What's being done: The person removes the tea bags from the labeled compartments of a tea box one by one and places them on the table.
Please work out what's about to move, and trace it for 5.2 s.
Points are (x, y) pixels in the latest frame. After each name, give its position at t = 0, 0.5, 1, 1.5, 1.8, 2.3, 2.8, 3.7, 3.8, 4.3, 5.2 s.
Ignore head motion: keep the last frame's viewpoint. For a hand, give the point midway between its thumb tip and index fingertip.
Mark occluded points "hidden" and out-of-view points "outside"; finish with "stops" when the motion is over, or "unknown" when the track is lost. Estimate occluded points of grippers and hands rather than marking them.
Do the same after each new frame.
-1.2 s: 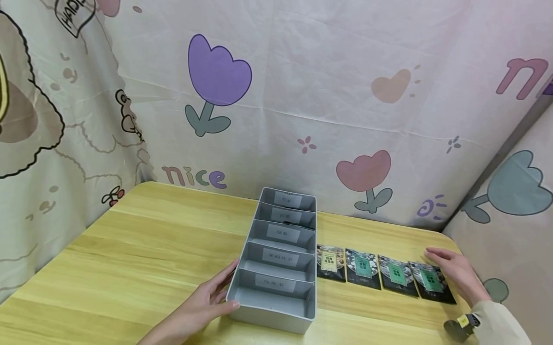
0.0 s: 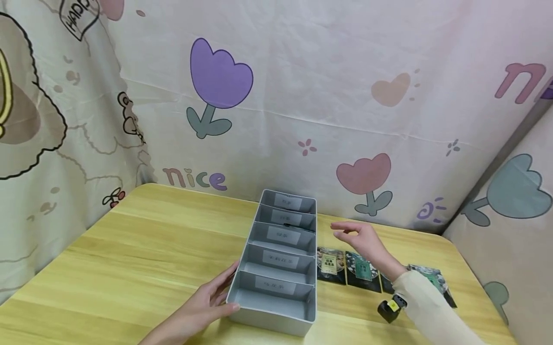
white tea bag: (299, 228) (299, 228) (297, 228) (297, 227) (297, 228) (298, 227) (299, 225) (306, 227) (308, 228) (315, 241) (343, 268)
right hand: (329, 230) (308, 234) (306, 233) (306, 230) (305, 230) (307, 229) (308, 223) (311, 209) (313, 211) (323, 223) (355, 252)

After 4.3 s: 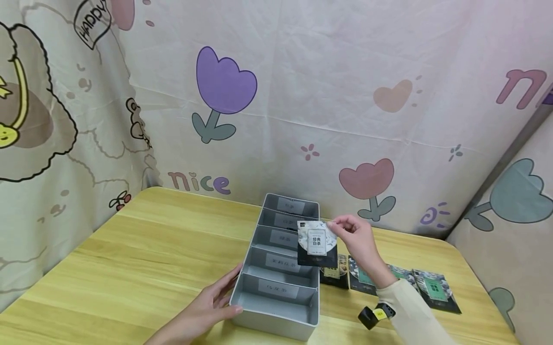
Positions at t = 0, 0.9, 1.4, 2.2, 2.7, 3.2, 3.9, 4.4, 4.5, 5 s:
white tea bag: (317, 243) (345, 271) (343, 283) (337, 309) (335, 308) (333, 314) stops
right hand: (326, 226) (357, 255) (352, 268) (339, 290) (339, 292) (340, 292) (342, 275) (332, 244) (327, 240) (310, 235)

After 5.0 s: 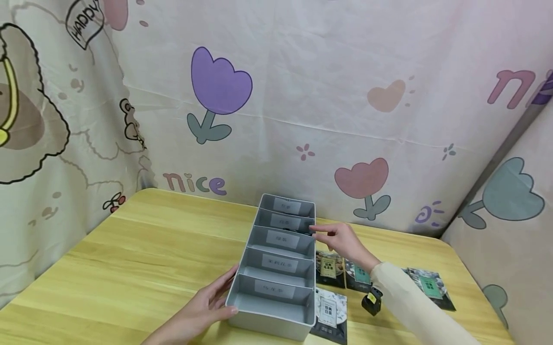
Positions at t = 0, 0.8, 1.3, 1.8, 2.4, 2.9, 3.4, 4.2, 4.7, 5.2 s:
white tea bag: (297, 231) (296, 231) (296, 231) (298, 229) (299, 226) (302, 226) (314, 244) (342, 274) (361, 290) (370, 310)
right hand: (306, 234) (301, 236) (301, 237) (304, 234) (308, 223) (312, 215) (325, 230) (351, 256) (368, 273) (375, 292)

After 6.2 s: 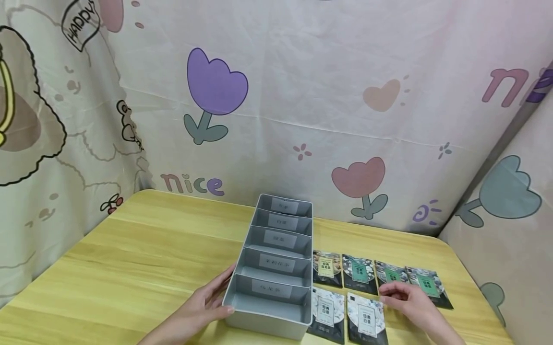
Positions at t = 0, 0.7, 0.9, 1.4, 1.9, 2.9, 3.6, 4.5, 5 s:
right hand: (375, 299) (375, 296) (370, 295) (351, 268) (322, 228) (299, 221) (299, 220) (300, 214) (302, 207)

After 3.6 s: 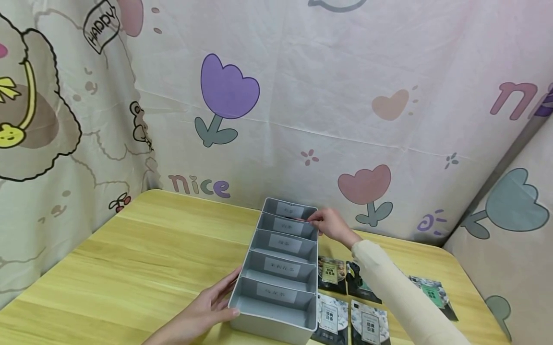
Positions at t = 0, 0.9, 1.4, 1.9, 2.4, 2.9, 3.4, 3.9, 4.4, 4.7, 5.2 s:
red tea bag: (299, 219) (301, 217) (303, 214) (307, 208) (316, 222) (324, 244) (340, 263) (372, 294) (408, 313) (419, 321) (415, 327)
right hand: (305, 224) (306, 219) (309, 211) (317, 202) (325, 213) (333, 233) (351, 250) (378, 277) (412, 296) (424, 307) (421, 313)

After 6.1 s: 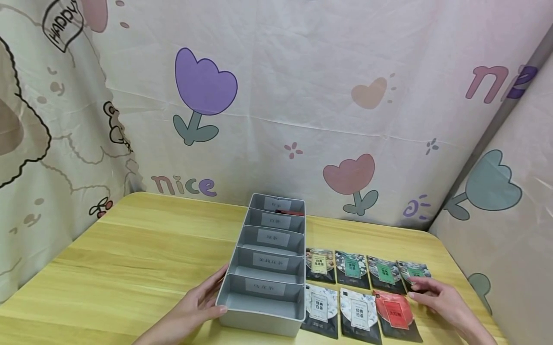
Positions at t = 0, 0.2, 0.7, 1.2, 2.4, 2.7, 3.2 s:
right hand: (406, 289) (406, 289) (404, 287) (374, 261) (303, 213) (296, 213) (293, 218)

